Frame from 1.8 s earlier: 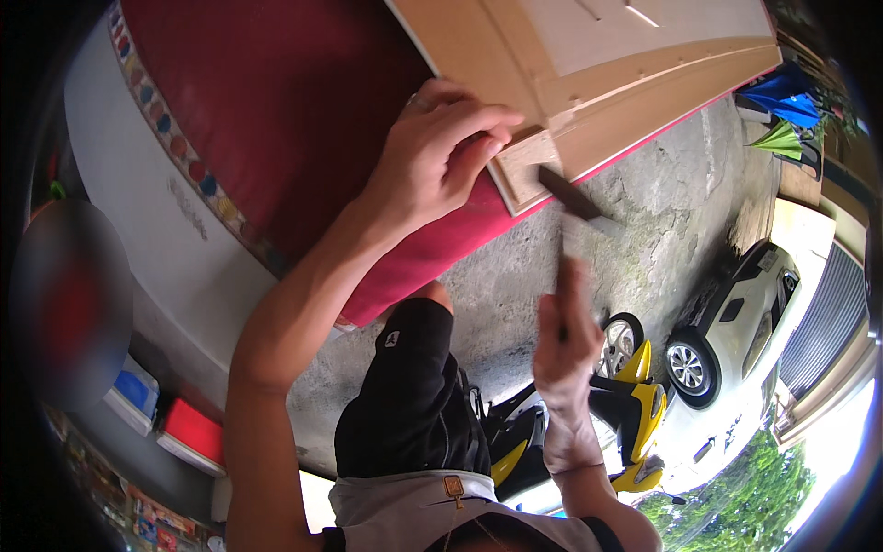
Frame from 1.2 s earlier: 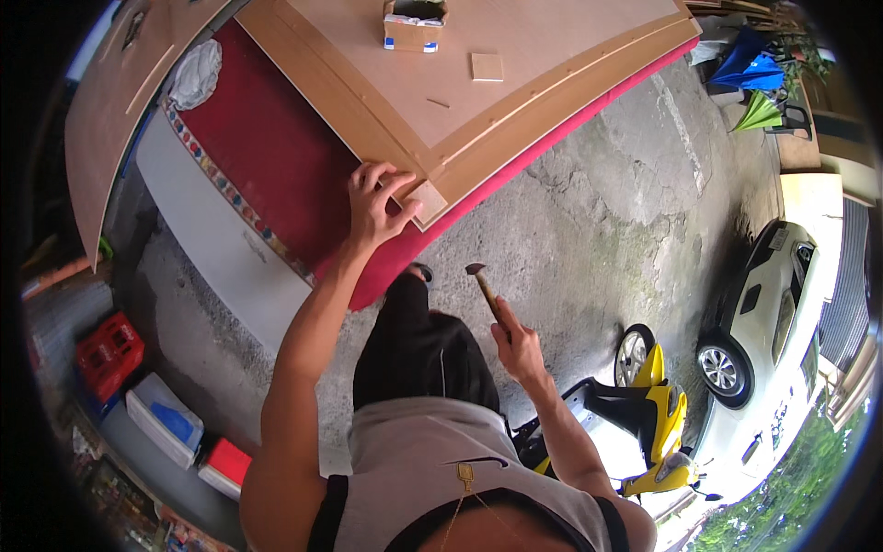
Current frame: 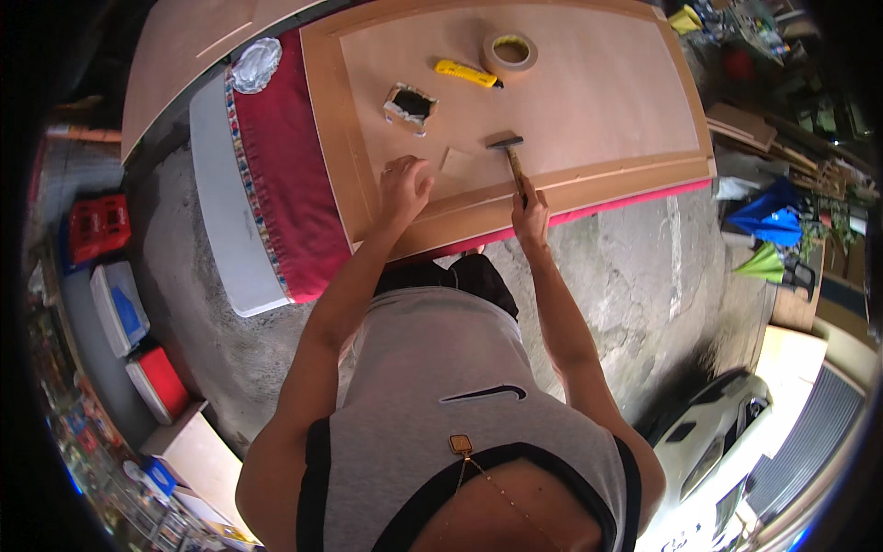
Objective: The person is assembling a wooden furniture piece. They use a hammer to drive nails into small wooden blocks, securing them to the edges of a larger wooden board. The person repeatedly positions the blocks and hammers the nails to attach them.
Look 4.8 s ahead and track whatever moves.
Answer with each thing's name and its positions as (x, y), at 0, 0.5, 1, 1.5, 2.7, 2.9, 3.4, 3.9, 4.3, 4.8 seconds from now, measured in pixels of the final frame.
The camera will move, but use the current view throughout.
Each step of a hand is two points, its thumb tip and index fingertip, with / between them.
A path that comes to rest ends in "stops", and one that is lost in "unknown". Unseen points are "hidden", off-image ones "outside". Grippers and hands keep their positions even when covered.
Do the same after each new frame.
small square wooden block: (457, 163) (457, 163) (457, 163) (457, 163) (457, 163) (457, 163) (457, 163) (467, 164) (475, 172) (498, 176)
bunch of small nails: hidden hidden hidden hidden hidden (398, 103) (400, 100) (378, 114) (388, 153) (391, 155)
left hand: (427, 177)/(423, 162) (396, 115)/(378, 100) (389, 112)/(379, 106) (391, 113)/(380, 107) (387, 108)/(379, 109) (400, 107)/(394, 104) (408, 110)/(404, 107) (385, 119)/(383, 121) (382, 156)/(379, 156) (334, 141)/(328, 139)
right hand: (515, 198)/(521, 178) (541, 211)/(546, 193) (573, 195)/(579, 179) (574, 194)/(580, 179) (564, 179)/(568, 162) (547, 176)/(552, 158) (464, 178)/(465, 152) (465, 182)/(469, 152) (472, 190)/(478, 159) (493, 195)/(500, 162)

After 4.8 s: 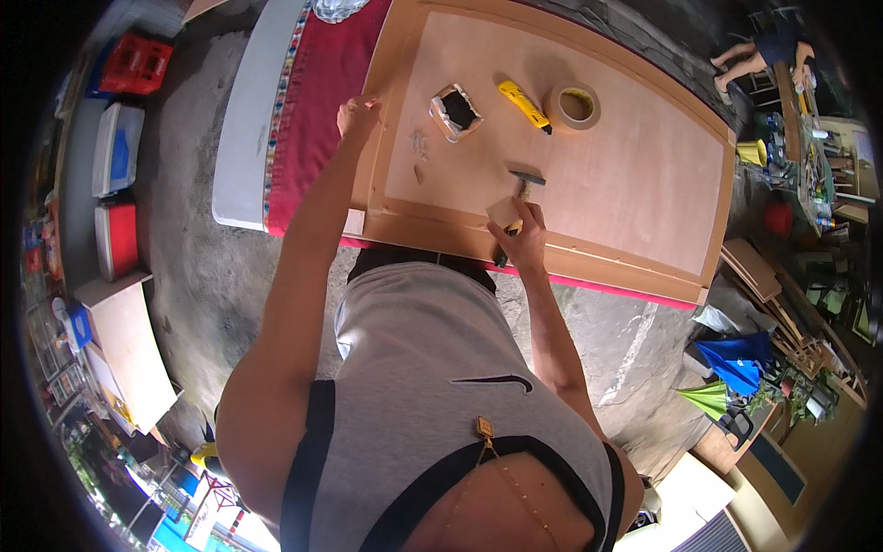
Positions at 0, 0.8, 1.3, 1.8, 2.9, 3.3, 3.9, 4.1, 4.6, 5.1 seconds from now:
small square wooden block: (504, 213) (477, 197) (483, 202) (497, 208) (420, 186) (406, 175) (354, 220) (354, 222) (351, 222) (402, 201)
left hand: (378, 103)/(374, 98) (370, 121)/(374, 117) (378, 127)/(382, 124) (435, 103)/(436, 101) (420, 220)/(417, 166) (403, 204)/(392, 147) (345, 231)/(354, 197) (345, 232)/(351, 205) (373, 235)/(363, 202) (473, 245)/(466, 231)
right hand: (491, 226)/(513, 200) (467, 213)/(488, 188) (470, 216)/(493, 191) (486, 221)/(511, 191) (419, 215)/(435, 156) (418, 200)/(416, 157) (481, 234)/(491, 215) (483, 245)/(496, 230) (462, 252)/(476, 233) (451, 270)/(455, 260)

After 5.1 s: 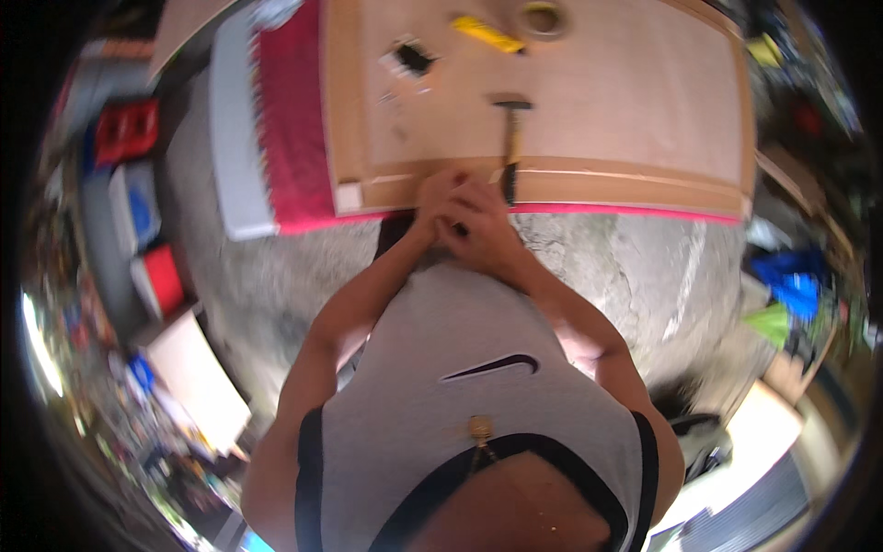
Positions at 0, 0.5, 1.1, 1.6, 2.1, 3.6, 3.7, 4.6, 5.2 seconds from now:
small square wooden block: (387, 171) (435, 132) (383, 188) (379, 201) (373, 202) outside stops
left hand: (472, 195)/(463, 182) (456, 143)/(419, 134) (380, 183)/(382, 177) (371, 208)/(343, 215) (390, 193)/(358, 203) outside stops
right hand: (442, 225)/(440, 213) (433, 234)/(428, 220) (393, 264)/(394, 240) (393, 294)/(383, 269) (388, 287)/(388, 267) (453, 32)/(461, 21) (443, 19)/(450, 8) outside outside

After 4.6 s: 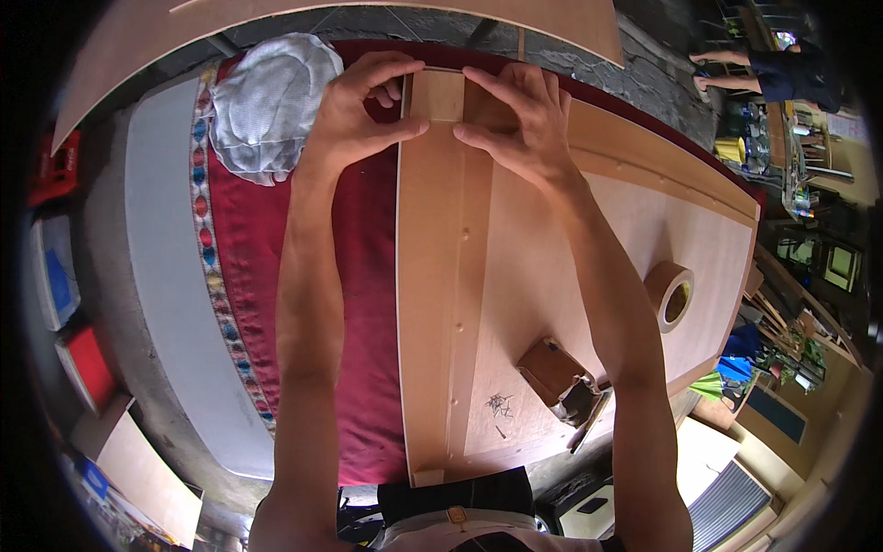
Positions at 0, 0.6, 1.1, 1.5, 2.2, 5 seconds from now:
left hand: (418, 123)/(423, 63) (421, 118)/(422, 64) (417, 120)/(414, 68) (400, 120)/(400, 64) (403, 122)/(405, 68) unknown
right hand: (460, 136)/(468, 77) (466, 116)/(471, 74) (460, 116)/(463, 73) (449, 122)/(455, 79) (452, 118)/(458, 74) unknown

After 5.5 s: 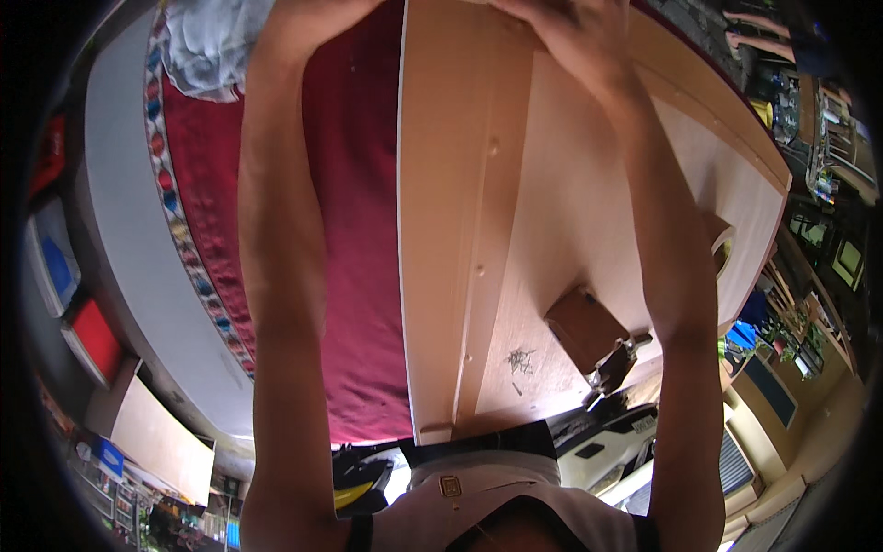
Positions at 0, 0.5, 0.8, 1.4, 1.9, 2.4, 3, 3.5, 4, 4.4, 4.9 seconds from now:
single small nail: hidden hidden hidden hidden hidden hidden (644, 363) outside outside stops
right hand: (496, 2)/outside (493, 3)/outside (489, 4)/outside (586, 6)/outside (539, 403)/(544, 394) (519, 353)/(525, 346) (636, 363)/(652, 353) outside outside outside outside

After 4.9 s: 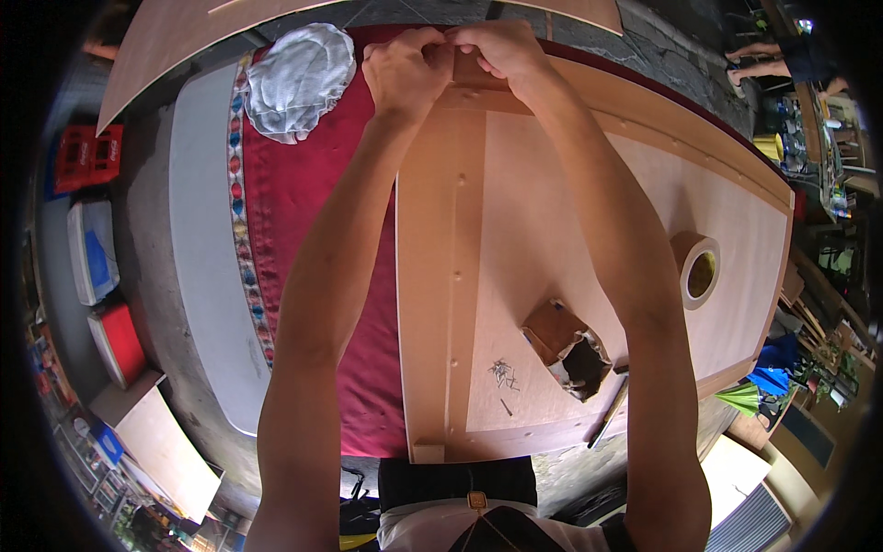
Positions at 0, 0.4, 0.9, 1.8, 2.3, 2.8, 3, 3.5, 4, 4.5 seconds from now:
hammer with wooden handle: (611, 406) (611, 406) (611, 406) (690, 350) (506, 64) (498, 66) (504, 66) (496, 69) stops
left hand: (448, 43)/(441, 38) (444, 43)/(441, 44) (444, 43)/(437, 38) (445, 45)/(444, 42) (447, 46)/(444, 48) (444, 44)/(444, 48) (447, 46)/(445, 48) (447, 47)/(444, 47) (443, 52)/(441, 55) (439, 51)/(415, 31)
right hand: (453, 36)/(451, 40) (450, 37)/(455, 42) (663, 276)/(665, 277) (677, 367)/(665, 364) (520, 96)/(527, 89) (517, 90)/(517, 73) (520, 93)/(521, 79) (512, 93)/(514, 73) (513, 91)/(515, 70) (507, 94)/(511, 71)

